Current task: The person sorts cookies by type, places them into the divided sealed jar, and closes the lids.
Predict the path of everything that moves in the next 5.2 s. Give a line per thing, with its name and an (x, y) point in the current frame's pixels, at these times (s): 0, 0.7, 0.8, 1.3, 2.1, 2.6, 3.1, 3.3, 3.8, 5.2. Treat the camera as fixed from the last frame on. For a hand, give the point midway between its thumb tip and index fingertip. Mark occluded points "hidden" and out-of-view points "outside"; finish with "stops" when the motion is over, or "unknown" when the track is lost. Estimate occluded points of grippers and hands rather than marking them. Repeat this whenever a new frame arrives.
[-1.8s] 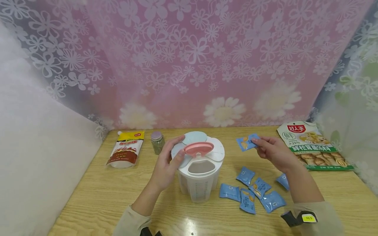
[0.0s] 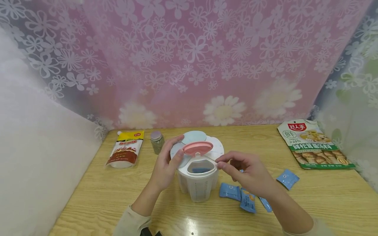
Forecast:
small blue cookie packet: (201, 170) (199, 190) stops
small blue cookie packet: (245, 176) (245, 176) (245, 176) (245, 176) (245, 176) (246, 174) (245, 171) (245, 168) (243, 169) (245, 155)
right hand: (224, 164) (233, 163) (236, 162) (244, 161) (249, 169) (249, 171) (252, 171) (251, 170) (250, 168) (251, 154)

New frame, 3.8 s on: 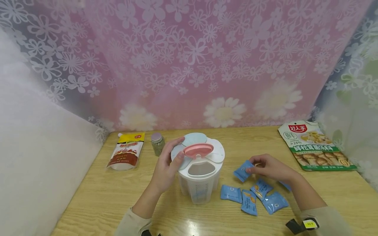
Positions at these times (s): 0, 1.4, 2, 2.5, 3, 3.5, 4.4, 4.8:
small blue cookie packet: (244, 170) (245, 157) (228, 154) (210, 158) hidden hidden hidden hidden
right hand: (251, 170) (252, 156) (237, 153) (221, 156) (217, 162) (236, 162) (242, 173) (239, 177)

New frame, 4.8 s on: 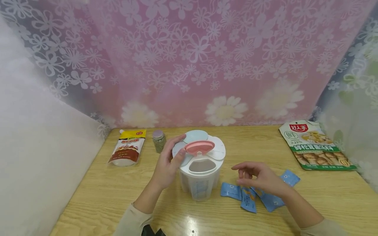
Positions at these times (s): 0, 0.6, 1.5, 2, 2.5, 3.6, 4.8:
small blue cookie packet: (232, 191) (232, 191) (232, 187) (234, 178) (236, 174) (233, 161) (206, 161)
right hand: (239, 175) (237, 181) (238, 186) (240, 175) (243, 170) (243, 156) (219, 158)

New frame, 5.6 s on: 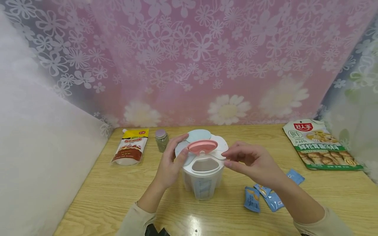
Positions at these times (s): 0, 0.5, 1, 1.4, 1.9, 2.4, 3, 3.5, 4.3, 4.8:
small blue cookie packet: (252, 199) (252, 199) (252, 199) (252, 199) (252, 199) (252, 200) (252, 198) (252, 191) (251, 175) (238, 160)
right hand: (229, 161) (241, 164) (250, 169) (255, 175) (255, 186) (254, 194) (252, 194) (253, 190) (264, 178) (249, 164)

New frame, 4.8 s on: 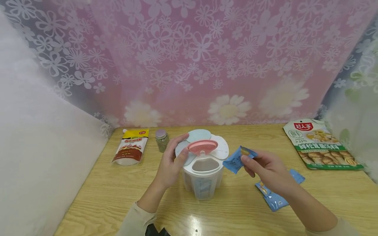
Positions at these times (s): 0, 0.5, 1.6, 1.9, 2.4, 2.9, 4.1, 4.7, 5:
small blue cookie packet: (239, 160) (213, 156) hidden hidden hidden hidden hidden hidden hidden
small blue cookie packet: (296, 177) (296, 177) (296, 177) (296, 177) (296, 177) (296, 177) (291, 177) (273, 175) (265, 172)
right hand: (249, 164) (222, 155) (248, 167) (259, 169) (274, 170) (292, 174) (292, 173) (279, 167) (274, 163)

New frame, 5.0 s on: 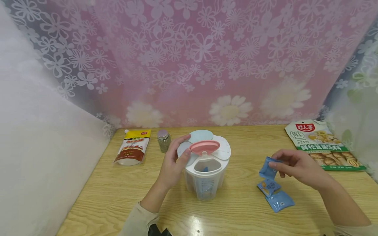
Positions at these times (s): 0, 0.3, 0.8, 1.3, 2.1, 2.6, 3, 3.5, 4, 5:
small blue cookie packet: (270, 168) (261, 161) (247, 152) (220, 156) hidden hidden hidden hidden hidden hidden
small blue cookie packet: (269, 187) (269, 187) (269, 187) (269, 187) (269, 187) (269, 187) (269, 187) (269, 187) (269, 186) (269, 178)
right hand: (276, 164) (270, 158) (258, 149) (232, 153) (226, 159) (250, 164) (268, 171) (274, 180) (273, 182) (272, 179)

